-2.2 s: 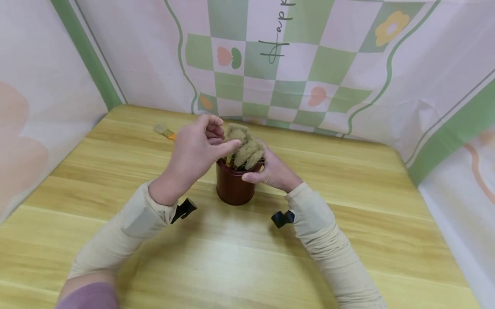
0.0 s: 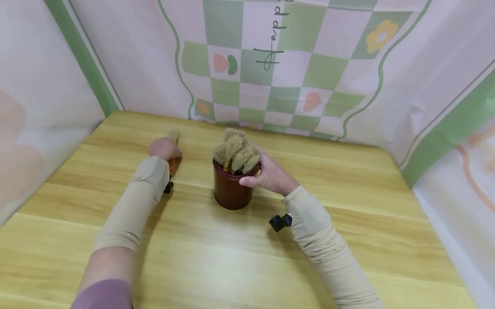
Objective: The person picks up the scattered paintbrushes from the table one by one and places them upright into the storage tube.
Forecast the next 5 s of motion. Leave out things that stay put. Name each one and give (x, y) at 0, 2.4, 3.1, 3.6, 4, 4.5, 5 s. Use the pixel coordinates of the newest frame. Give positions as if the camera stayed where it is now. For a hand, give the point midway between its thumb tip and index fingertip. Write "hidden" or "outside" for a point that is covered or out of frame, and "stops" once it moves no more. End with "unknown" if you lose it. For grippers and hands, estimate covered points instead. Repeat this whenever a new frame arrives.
orange-handled paintbrush: (173, 153) hidden (207, 114) (219, 127) (227, 143) (236, 146) (236, 146)

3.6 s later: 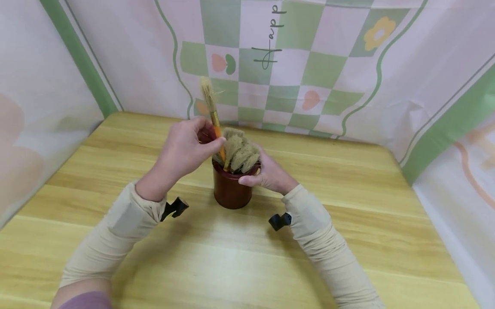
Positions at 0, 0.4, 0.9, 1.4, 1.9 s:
orange-handled paintbrush: (217, 126) (225, 142) (234, 145) stops

